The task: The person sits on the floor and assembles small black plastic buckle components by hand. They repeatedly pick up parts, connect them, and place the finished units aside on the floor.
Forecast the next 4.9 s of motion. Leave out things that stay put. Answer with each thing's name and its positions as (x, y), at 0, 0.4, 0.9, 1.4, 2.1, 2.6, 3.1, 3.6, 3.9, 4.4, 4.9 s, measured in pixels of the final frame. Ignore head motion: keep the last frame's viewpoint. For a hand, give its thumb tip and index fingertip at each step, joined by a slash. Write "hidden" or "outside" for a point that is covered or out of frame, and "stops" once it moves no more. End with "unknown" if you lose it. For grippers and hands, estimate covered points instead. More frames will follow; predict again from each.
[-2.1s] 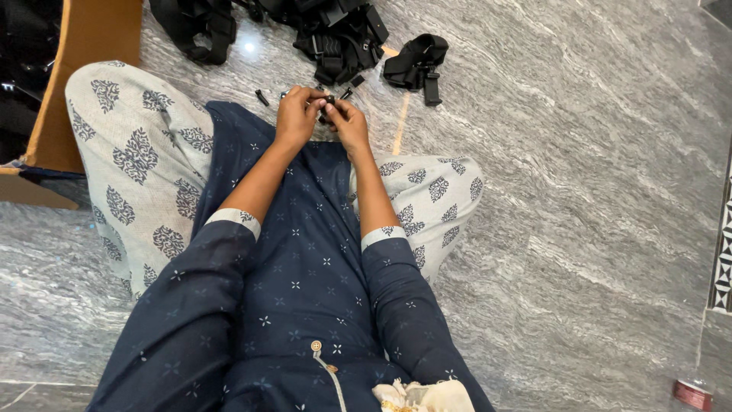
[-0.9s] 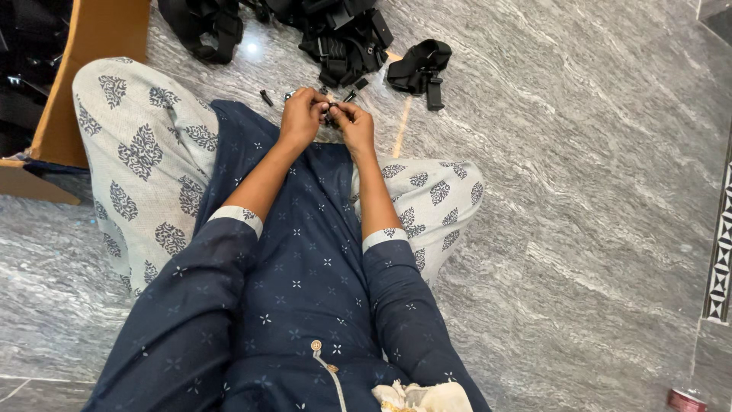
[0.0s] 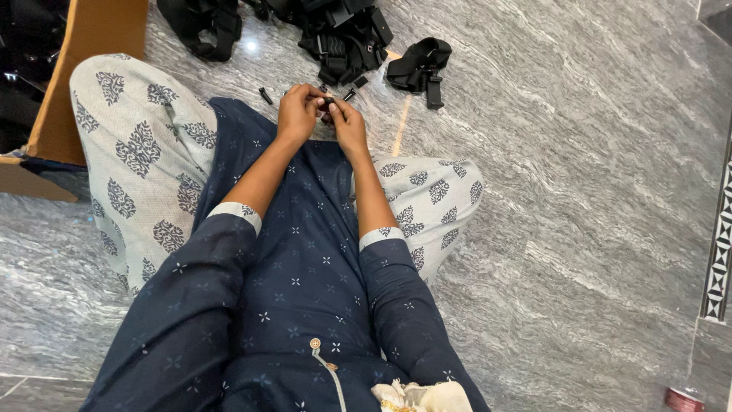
right hand: (331, 105)/(325, 97) (332, 108)/(330, 101) (338, 98)/(332, 94) (332, 98)/(323, 100) (329, 105)/(330, 101) (348, 95)/(334, 93) (331, 99)/(323, 102) (327, 104)/(333, 101) (334, 100)/(324, 100) (329, 107)/(327, 107) (347, 94)/(331, 98)

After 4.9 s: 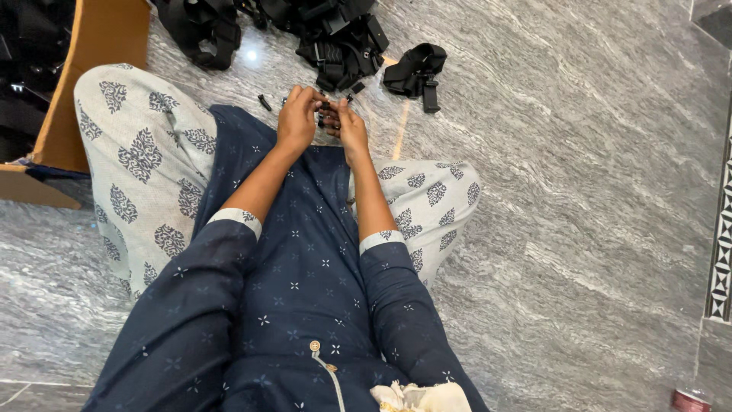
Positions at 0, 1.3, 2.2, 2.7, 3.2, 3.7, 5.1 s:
small black plastic buckle: (325, 105) (325, 101) (329, 102) (331, 105) (321, 94) (261, 56) hidden
left hand: (314, 102)/(320, 99) (314, 98)/(321, 94) (322, 105)/(329, 94) (322, 108)/(328, 96) (319, 92)/(319, 91) (247, 47)/(256, 53) (278, 37)/(272, 30)
right hand: (343, 101)/(327, 105) (330, 107)/(325, 107) (335, 103)/(337, 97) (328, 113)/(344, 95) (336, 108)/(343, 99) (332, 115)/(334, 107) (323, 129)/(332, 107)

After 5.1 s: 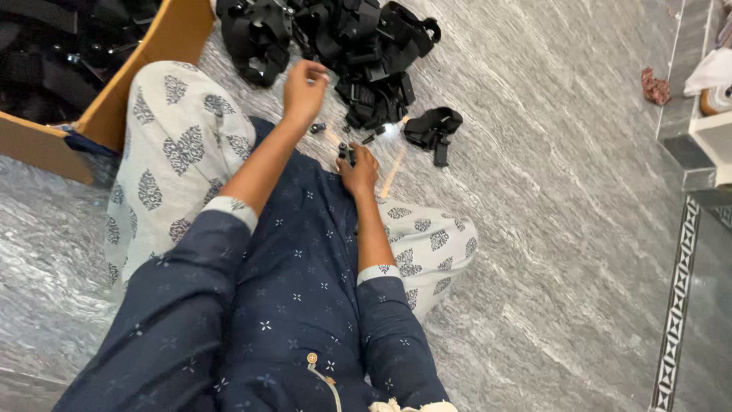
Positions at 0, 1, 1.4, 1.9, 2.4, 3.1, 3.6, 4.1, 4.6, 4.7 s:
black buckle part with metal stud: (317, 128) (332, 136) (336, 129) (336, 127) (344, 135) (345, 138) (344, 138) (347, 140) (353, 136) (354, 136)
small black buckle pin: (350, 157) (355, 159) (354, 158) (353, 157) (361, 147) (358, 148) (358, 149) (360, 149) (361, 144) (361, 143)
left hand: (325, 77)/(321, 70) (324, 138)/(329, 131) (331, 136)/(336, 125) (339, 133)/(338, 125) (340, 137)/(344, 124) (342, 140)/(347, 129) (344, 144)/(348, 132) (348, 149)/(353, 139) (347, 135)/(350, 129) (347, 134)/(350, 128)
right hand: (339, 162)/(352, 145) (349, 165)/(352, 152) (339, 161)/(342, 142) (347, 159)/(345, 149) (359, 152)/(365, 144) (351, 150)/(363, 138) (352, 152)/(361, 140) (350, 150)/(366, 135) (346, 152)/(362, 136) (348, 151)/(360, 135)

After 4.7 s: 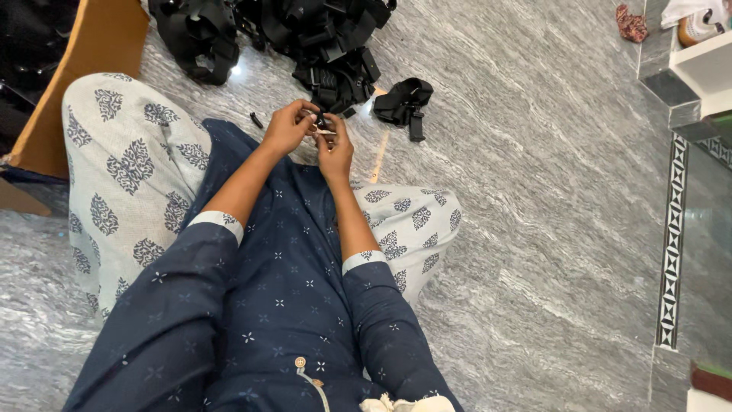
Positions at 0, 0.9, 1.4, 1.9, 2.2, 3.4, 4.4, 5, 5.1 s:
black buckle part with metal stud: (319, 118) (311, 121) (310, 119) (306, 117) (310, 121) (309, 123) (309, 133) stops
small black buckle pin: (328, 125) (325, 128) (324, 127) (325, 127) (325, 129) (323, 130) (317, 139) (322, 140) (324, 145)
left hand: (313, 117)/(316, 110) (317, 123)/(314, 118) (316, 123)/(313, 118) (315, 124)/(311, 116) (312, 125)/(314, 116) (311, 125)/(311, 121) (304, 139)/(308, 130) (303, 136)/(309, 130) (302, 138)/(310, 124)
right hand: (317, 135)/(325, 116) (322, 129)/(321, 125) (324, 129)/(321, 122) (319, 129)/(318, 122) (319, 130)/(321, 124) (320, 130)/(317, 123) (308, 141)/(313, 135) (316, 142)/(318, 135) (330, 137)/(331, 130)

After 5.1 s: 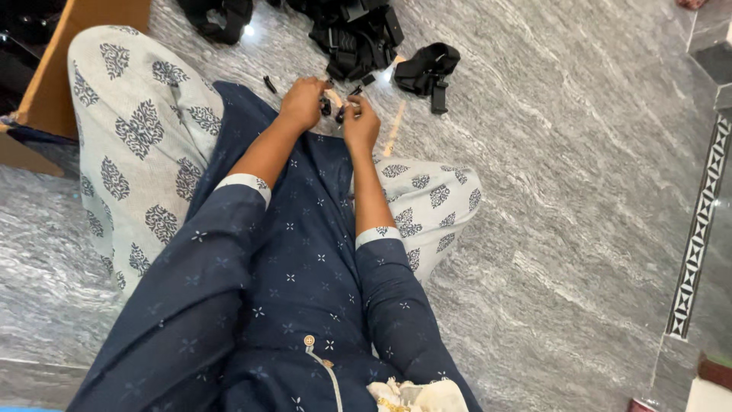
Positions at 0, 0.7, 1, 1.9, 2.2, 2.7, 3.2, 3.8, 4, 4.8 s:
black buckle part with metal stud: (326, 102) (326, 103) (327, 104) (341, 94) (340, 95) (344, 96) (347, 101) (349, 98) (348, 99) (336, 98)
small black buckle pin: (341, 114) (347, 114) (348, 113) (354, 105) (352, 105) (356, 105) hidden hidden hidden hidden
left hand: (319, 106)/(328, 91) (335, 110)/(314, 86) (334, 114)/(318, 88) (337, 107)/(347, 80) (338, 107)/(348, 79) (330, 108)/(352, 76) (335, 111)/(356, 74) (343, 108)/(347, 85) (343, 109)/(344, 90) (336, 106)/(341, 92)
right hand: (348, 107)/(349, 99) (339, 122)/(348, 107) (342, 120)/(351, 106) (346, 109)/(353, 99) (342, 107)/(350, 95) (351, 105)/(351, 93) (358, 98)/(352, 100) (361, 99)/(360, 92) (359, 100)/(357, 92) (348, 102)/(349, 94)

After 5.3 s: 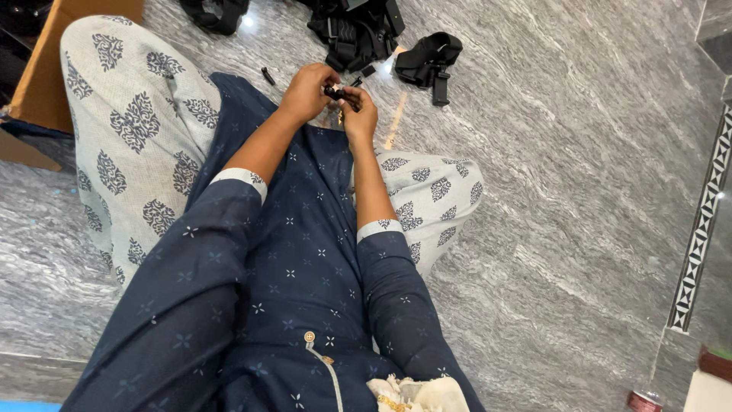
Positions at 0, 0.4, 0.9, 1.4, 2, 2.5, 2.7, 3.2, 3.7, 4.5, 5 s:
small black buckle pin: (349, 98) (348, 99) (343, 106) (344, 107) (345, 104) (347, 104) (346, 105) (346, 102) (346, 99) (347, 100) (335, 104)
left hand: (328, 99)/(334, 80) (325, 94)/(333, 79) (319, 98)/(327, 89) (322, 108)/(329, 96) (324, 106)/(323, 94) (312, 103)/(319, 89) (309, 99)/(317, 87) (322, 97)/(321, 84) (324, 85)/(321, 79) (326, 87)/(330, 76) (328, 92)/(329, 74)

